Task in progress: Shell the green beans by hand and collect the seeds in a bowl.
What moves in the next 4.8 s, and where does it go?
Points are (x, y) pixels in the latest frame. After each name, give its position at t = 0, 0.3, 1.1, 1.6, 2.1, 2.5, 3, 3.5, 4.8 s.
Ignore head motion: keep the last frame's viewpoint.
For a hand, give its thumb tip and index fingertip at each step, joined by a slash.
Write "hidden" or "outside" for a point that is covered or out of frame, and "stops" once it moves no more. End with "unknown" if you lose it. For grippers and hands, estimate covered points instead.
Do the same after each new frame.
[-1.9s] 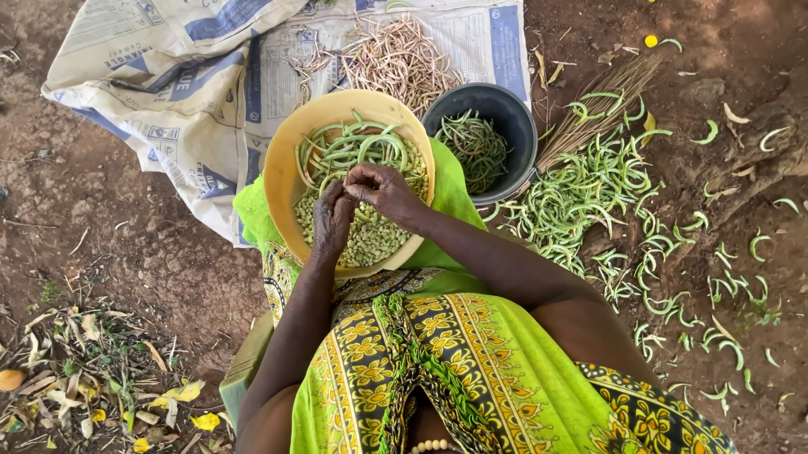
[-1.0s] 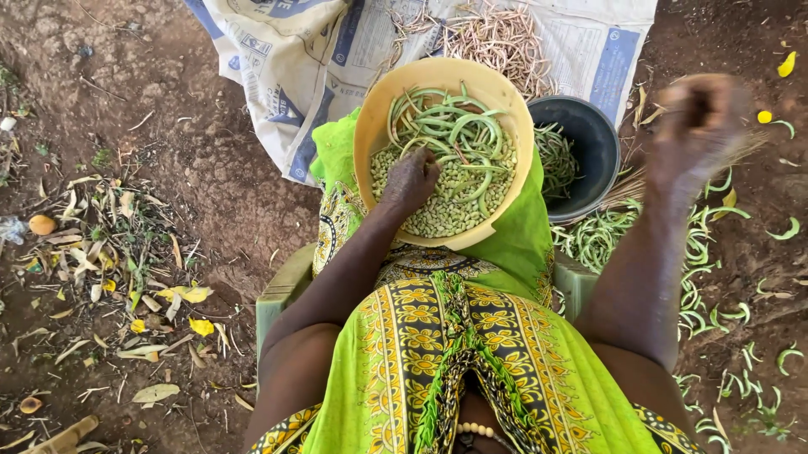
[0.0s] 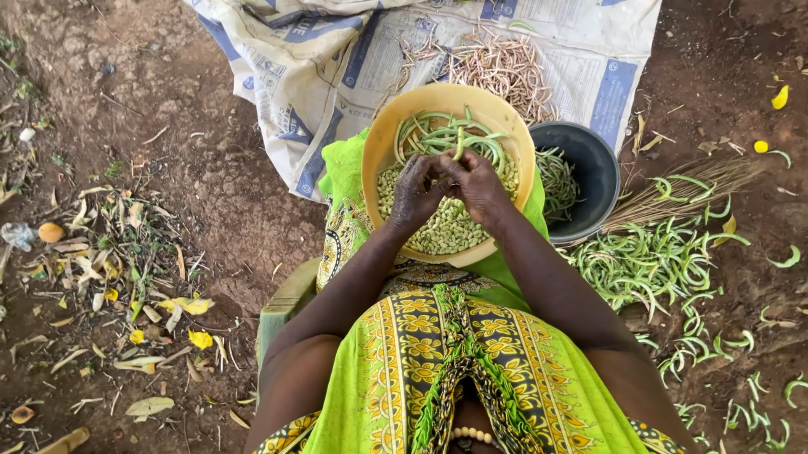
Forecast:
long pale green bean pod: (457, 151) (465, 167) (460, 169) (458, 155) stops
left hand: (449, 172)/(443, 167) (447, 173)/(452, 171) (453, 185)/(454, 188) (440, 176)/(442, 179) (436, 164)/(440, 160) (440, 161)/(444, 163) (444, 169)/(448, 172) (439, 166)/(440, 174) (441, 176)/(448, 168)
right hand: (441, 157)/(441, 158) (474, 150)/(469, 162) (462, 157)/(460, 170) (446, 168)/(446, 168) (449, 165)/(450, 146) (441, 172)/(439, 153) (457, 161)/(457, 163) (447, 166)/(444, 163) (451, 159)/(452, 166)

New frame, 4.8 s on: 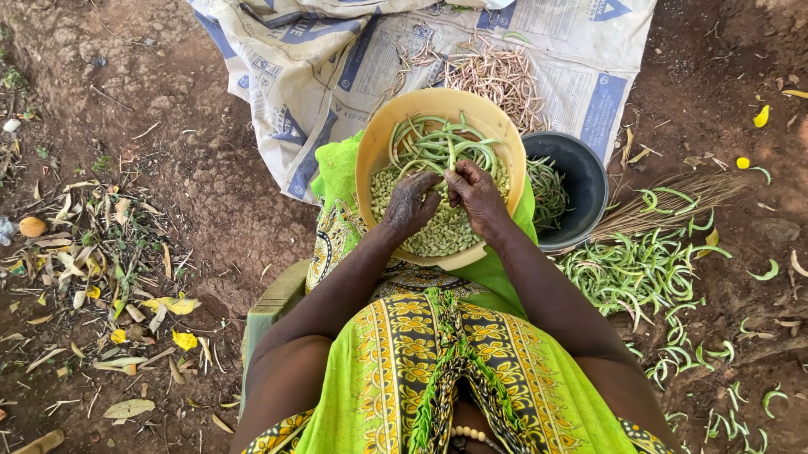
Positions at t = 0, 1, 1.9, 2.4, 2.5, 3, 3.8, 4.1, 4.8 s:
long pale green bean pod: (451, 166) (450, 171) (442, 175) (438, 173) (436, 171) (447, 177) (442, 172) stops
left hand: (435, 188)/(443, 180) (439, 180)/(444, 187) (430, 174)/(435, 182) (434, 170)/(440, 173) (429, 168)/(437, 174) (438, 175)/(445, 184) (437, 177)/(439, 181) (432, 173)/(432, 178) (438, 180)/(431, 182)
right hand: (446, 172)/(447, 178) (450, 173)/(450, 174) (441, 179)/(433, 166) (438, 185)/(431, 163) (440, 185)/(432, 164) (445, 170)/(443, 171) (438, 172)/(438, 170) stops

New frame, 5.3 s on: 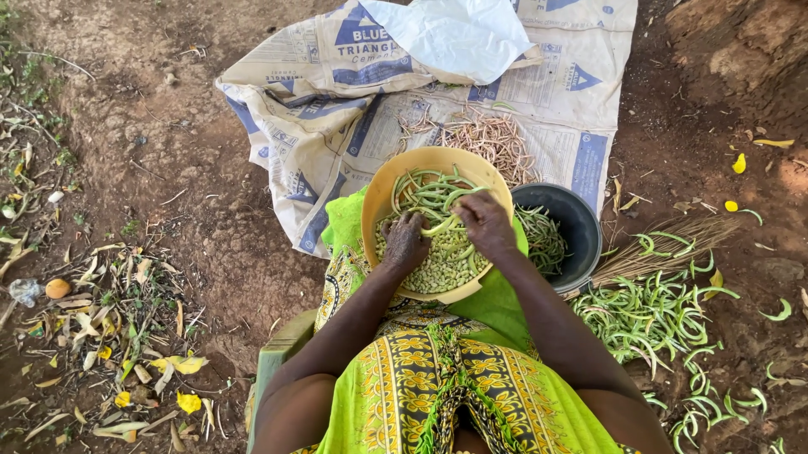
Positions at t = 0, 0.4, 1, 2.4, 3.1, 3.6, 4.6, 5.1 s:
thin green bean pod: hidden hidden (437, 219) (446, 228) (444, 221) (438, 228) (566, 169) hidden
left hand: (428, 235)/(425, 227) (430, 237)/(430, 234) (430, 219)/(425, 215) (443, 230)/(446, 229) (435, 226)/(436, 231) (434, 223)/(433, 230) (426, 230)/(432, 231) (435, 247)/(430, 245)
right hand: (457, 208)/(457, 205) (681, 175)/(647, 152) (443, 225)/(446, 214) (445, 223)/(446, 218) (438, 222)/(441, 221) (435, 225)/(439, 222) (547, 180)/(571, 167) (443, 254)/(450, 242)

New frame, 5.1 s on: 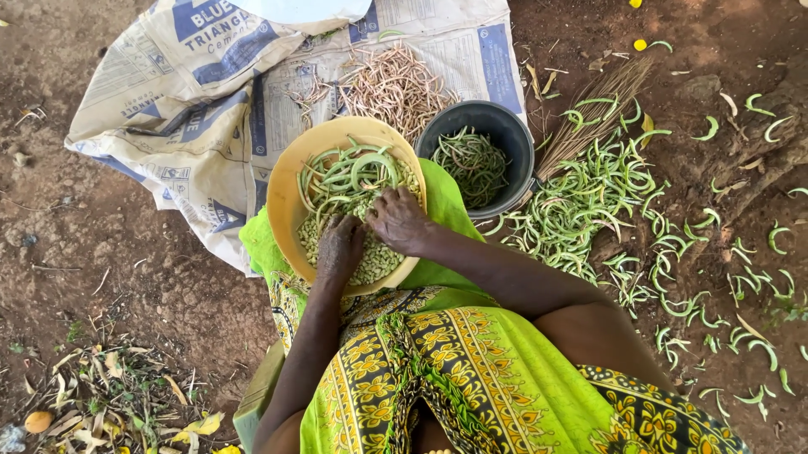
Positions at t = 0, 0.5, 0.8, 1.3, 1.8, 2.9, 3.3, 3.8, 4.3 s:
curved green bean pod: hidden (350, 215) (360, 203) (353, 209) (359, 216) (358, 211) (358, 209) (364, 201) (365, 204)
left hand: (365, 226)/(361, 225) (334, 214)/(326, 194) (359, 214)/(360, 205) (357, 214)/(364, 212) (356, 220)/(361, 221) (355, 221)/(359, 222) (350, 226)/(355, 229) (357, 217)/(359, 225) (350, 226)/(356, 228)
right hand: (375, 230)/(376, 214) (354, 221)/(350, 211) (352, 204)/(363, 204) (355, 202)/(360, 204) (355, 209)/(360, 212) (356, 208)/(361, 210) (356, 220)/(360, 220) (359, 214)/(358, 218) (351, 219)/(352, 226)

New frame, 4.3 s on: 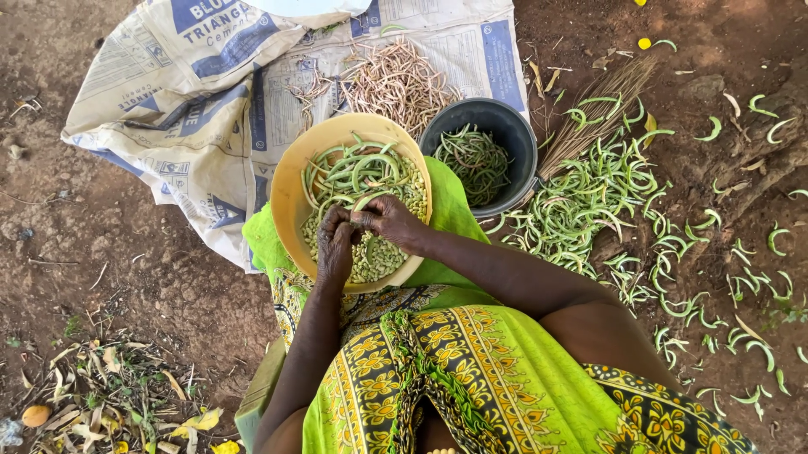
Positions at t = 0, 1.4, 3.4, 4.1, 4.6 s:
curved green bean pod: (365, 201) (354, 219) hidden hidden hidden
slender green bean pod: hidden hidden hidden (359, 214) (369, 196)
left hand: (349, 222)/(355, 224) (363, 213)/(359, 212) (381, 227)/(377, 227) (357, 205)/(360, 213) (364, 208)/(367, 205)

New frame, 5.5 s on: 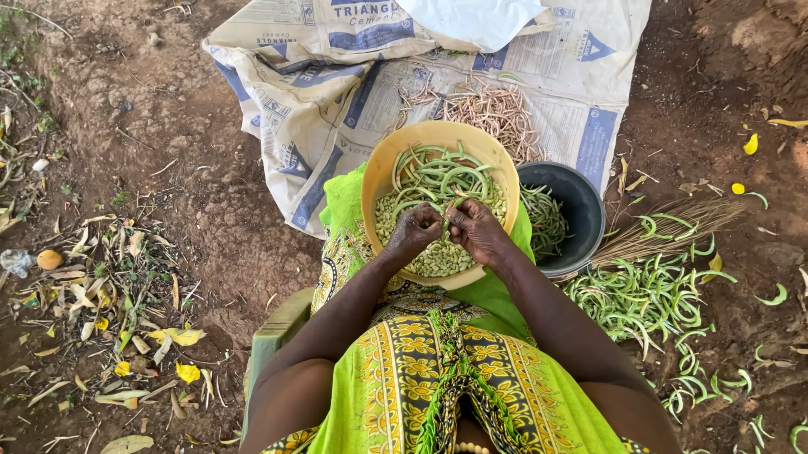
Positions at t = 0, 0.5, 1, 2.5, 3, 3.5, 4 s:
slender green bean pod: (451, 212) (443, 209) (441, 209) (440, 200) (443, 201) (446, 210) (439, 212)
left hand: (442, 223)/(443, 224) (436, 211)/(438, 216) (438, 206)/(441, 218) (425, 197)/(430, 195) (433, 204)/(439, 189) (442, 218)/(446, 216) (436, 215)/(440, 215)

